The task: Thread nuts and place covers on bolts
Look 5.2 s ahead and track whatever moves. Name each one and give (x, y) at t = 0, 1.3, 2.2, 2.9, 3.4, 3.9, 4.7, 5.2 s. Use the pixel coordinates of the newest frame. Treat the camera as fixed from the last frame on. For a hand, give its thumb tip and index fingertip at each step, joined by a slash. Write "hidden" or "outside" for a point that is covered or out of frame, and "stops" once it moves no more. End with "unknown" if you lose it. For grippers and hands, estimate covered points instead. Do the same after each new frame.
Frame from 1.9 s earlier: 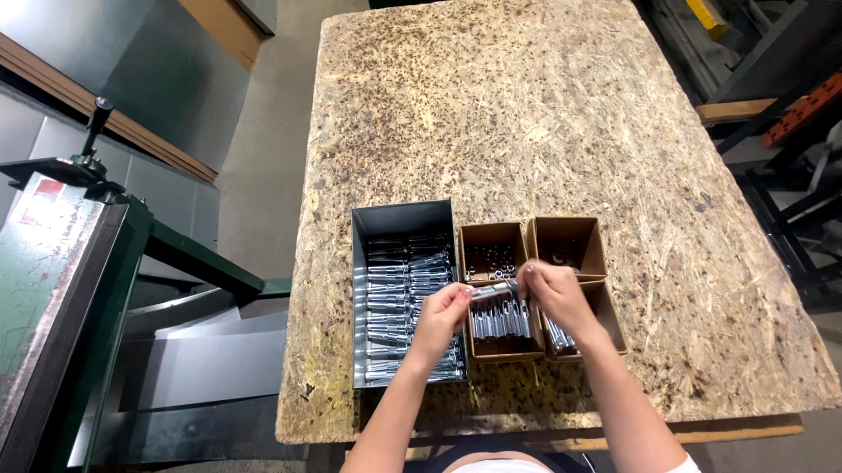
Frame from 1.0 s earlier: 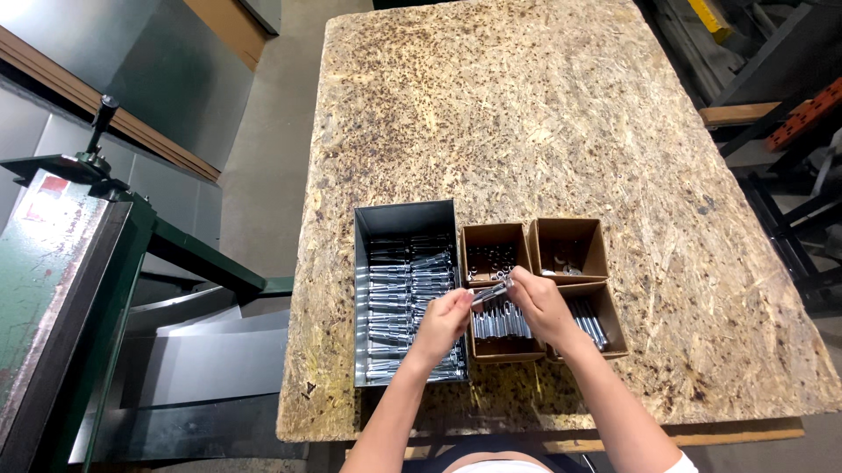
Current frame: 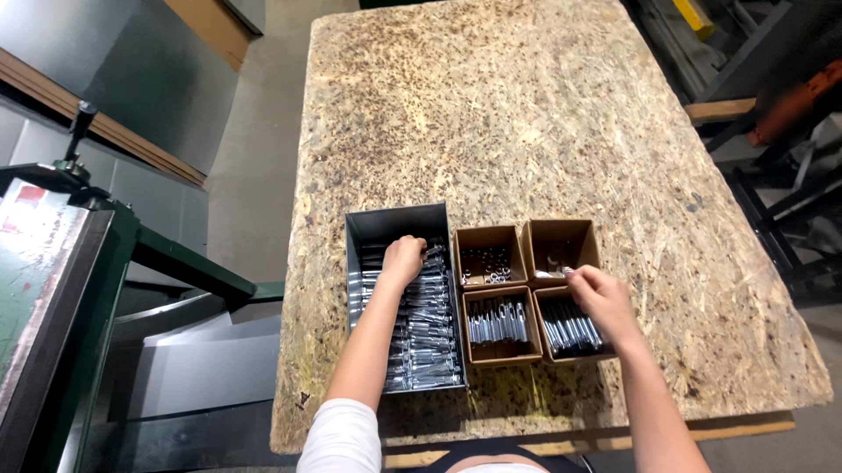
steel bolt: hidden (562, 292) (456, 291) (471, 297) (472, 297) (468, 297) (467, 298) (478, 290)
metal sleeve: hidden hidden hidden (510, 282) (476, 294) (472, 295) (471, 297) (480, 288)
left hand: (421, 253)/(423, 252) (486, 326)/(495, 322) (436, 303)/(448, 314) (444, 305)/(456, 311) (474, 311)/(474, 301) (452, 306)/(458, 313) (451, 307)/(458, 316) (460, 298)/(467, 305)
right hand: (570, 283)/(565, 294) (554, 319)/(556, 316) (496, 312)/(505, 309) (520, 280)/(512, 277) (480, 295)/(471, 284) (531, 273)/(539, 256) (539, 258)/(540, 258) (529, 258)/(532, 260)

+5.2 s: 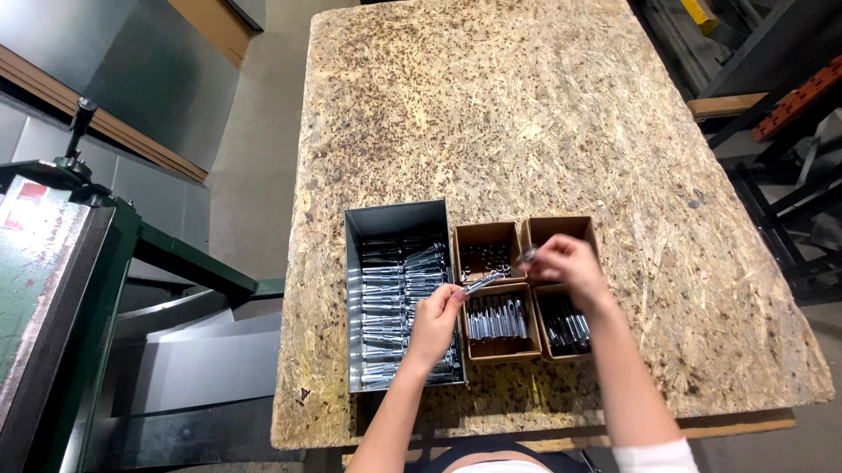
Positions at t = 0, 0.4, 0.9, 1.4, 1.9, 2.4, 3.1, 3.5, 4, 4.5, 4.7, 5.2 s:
steel bolt: (479, 285) (475, 278) (455, 275) (442, 276) (449, 277) (451, 275) (468, 278) (475, 278) (482, 280) (490, 284) (488, 283) (471, 288)
metal sleeve: (482, 284) (478, 276) (457, 274) (444, 274) (450, 275) (451, 275) (468, 278) (475, 278) (482, 280) (490, 284) (488, 283) (471, 288)
metal washer: (528, 256) (491, 267) (469, 264) (455, 266) (463, 267) (464, 265) (482, 270) (490, 272) (497, 271) hidden hidden hidden
hex nut: hidden hidden hidden hidden hidden (474, 255) (487, 268) (495, 269) (503, 270) (512, 277) (507, 273) hidden
left hand: (461, 294)/(468, 301) (459, 290)/(466, 299) (441, 286)/(454, 296) (427, 288)/(440, 298) (435, 286)/(447, 297) (434, 284)/(446, 296) (448, 287)/(461, 299) (457, 289)/(466, 296) (462, 288)/(472, 298) (470, 291)/(478, 299) (467, 292)/(478, 303) (456, 297)/(465, 301)
right hand: (531, 253)/(533, 256) (495, 269)/(495, 260) (484, 250)/(480, 240) (468, 274)/(467, 267) (478, 265)/(479, 258) (477, 258)/(476, 252) (492, 268)/(484, 254) (495, 270)/(491, 269) (506, 270)/(499, 264) (512, 268)/(518, 292) (507, 274)/(507, 287) (481, 271)/(494, 287)

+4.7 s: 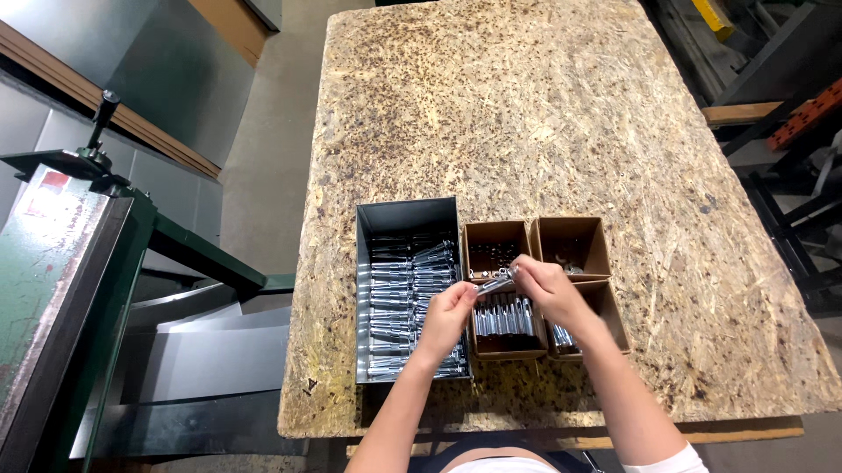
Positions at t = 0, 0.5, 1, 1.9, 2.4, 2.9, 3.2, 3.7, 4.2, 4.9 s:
steel bolt: (495, 282) (479, 287) (420, 247) (438, 244) hidden hidden hidden hidden hidden hidden
metal sleeve: (495, 282) (479, 287) (422, 247) hidden hidden hidden hidden hidden hidden hidden
steel bolt: hidden hidden hidden hidden hidden (551, 286) (492, 290) (456, 275) (457, 288) (489, 304)
left hand: (474, 290)/(485, 302) (463, 294)/(472, 299) (418, 260)/(422, 252) (426, 240)/(436, 235) (435, 280)/(447, 271) (505, 324)/(515, 312) (498, 324)/(493, 305) (446, 295)/(449, 291) (432, 294)/(445, 298) (464, 305)/(475, 304)
right hand: (514, 274)/(514, 287) (489, 270)/(501, 287) (493, 258)/(492, 265) (562, 313)/(561, 311) (550, 327)/(562, 334) (552, 301)/(551, 300) (495, 305)/(492, 296) (514, 307)/(526, 309) (511, 293)/(513, 287) (509, 306)/(506, 294)

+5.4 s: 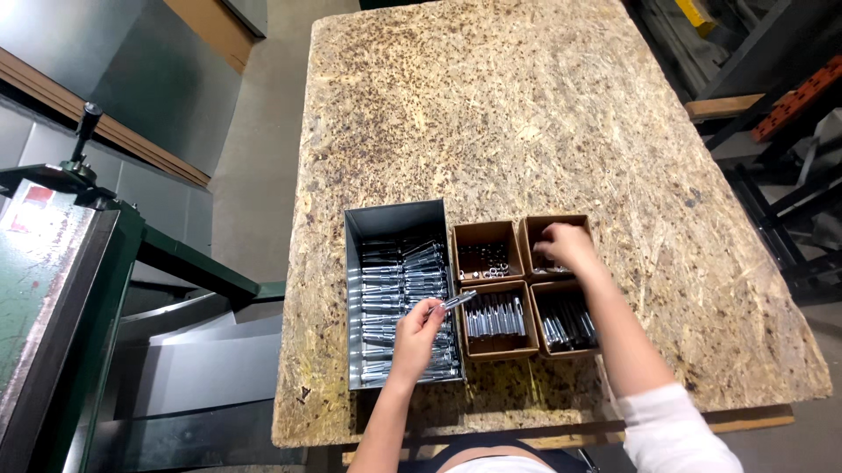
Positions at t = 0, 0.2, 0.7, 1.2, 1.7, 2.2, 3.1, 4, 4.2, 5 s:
steel bolt: (454, 302) (450, 304) (452, 302) (473, 273) (458, 267) (442, 265) (440, 268) (458, 273) (459, 275) (468, 277)
metal sleeve: (458, 301) (454, 302) (456, 300) (477, 272) (461, 265) (443, 263) (441, 266) (458, 273) (459, 275) (468, 277)
metal washer: hidden hidden hidden (497, 258) (472, 253) (455, 255) (453, 258) (471, 266) (473, 268) (483, 271)
left hand: (441, 309)/(449, 313) (435, 309)/(443, 313) (437, 308)/(444, 311) (459, 283)/(465, 285) (452, 275)/(459, 278) (426, 273)/(441, 276) (424, 275)/(440, 279) (440, 278)/(452, 286) (440, 280)/(454, 288) (444, 282)/(459, 292)
right hand: (537, 247)/(542, 237) (526, 258)/(528, 256) (546, 240)/(548, 238) (503, 253)/(501, 243) (478, 257)/(473, 253) (490, 252)/(481, 251) (471, 279)/(477, 274) (472, 274)/(474, 256) (479, 274)/(476, 257) (488, 272)/(481, 263)

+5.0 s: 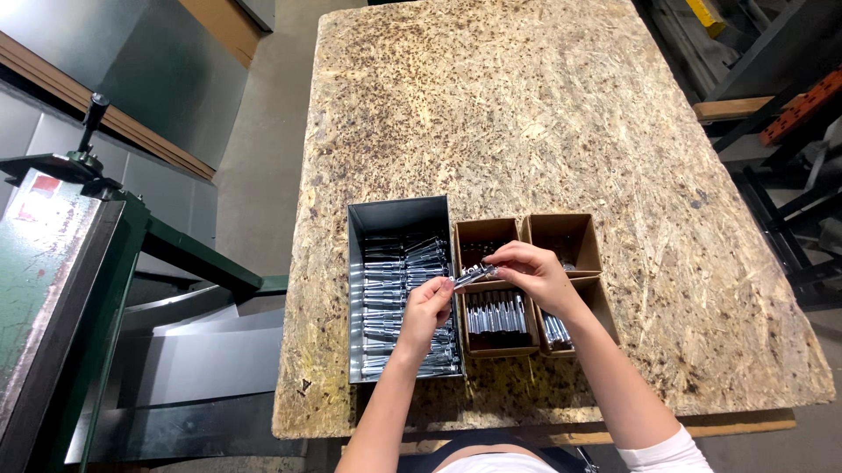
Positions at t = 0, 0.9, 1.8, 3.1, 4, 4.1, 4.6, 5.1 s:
steel bolt: (472, 276) (479, 280) (469, 283) (426, 234) hidden hidden hidden hidden
metal sleeve: (472, 276) (479, 280) (469, 283) (426, 234) hidden hidden hidden hidden
steel bolt: hidden hidden hidden hidden hidden hidden (564, 294) (476, 299)
left hand: (449, 281)/(463, 290) (460, 284)/(473, 291) (453, 287)/(462, 291) (424, 233)/(424, 225) (435, 250)/(441, 250) (441, 263)/(449, 263) (451, 310)/(460, 310) (460, 316)/(468, 314)
right hand: (493, 271)/(486, 262) (495, 256)/(507, 284) (483, 264)/(494, 283) (538, 279)/(535, 293) (556, 314)/(560, 312) (557, 312)/(572, 304) (556, 309)/(565, 319) (482, 295)/(478, 298)

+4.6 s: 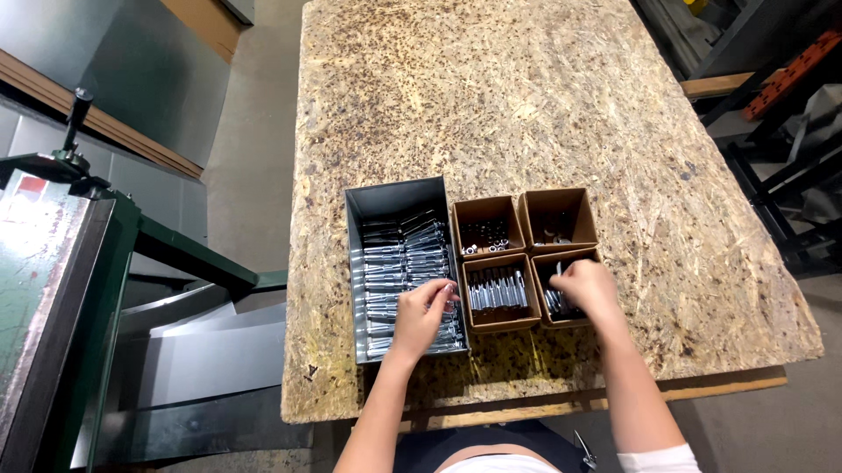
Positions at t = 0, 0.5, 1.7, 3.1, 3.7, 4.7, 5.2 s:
steel bolt: (559, 271) (474, 277) (468, 268) (475, 265) (465, 264) (473, 255) (450, 252)
metal sleeve: hidden hidden (510, 257) (479, 262) (468, 261) (478, 252) (451, 250)
metal washer: hidden hidden hidden hidden hidden (493, 242) (459, 241)
left hand: (450, 289)/(460, 288) (460, 294)/(468, 292) (446, 274)/(461, 277) (463, 272)/(467, 274) (452, 275)/(457, 280) (465, 264)/(466, 266) (436, 262)/(445, 267)
right hand: (552, 285)/(561, 295) (480, 273)/(476, 276) (523, 242)/(519, 241) (501, 250)/(497, 246) (528, 245)/(532, 237) (495, 245)/(487, 232) (481, 220)/(473, 210)

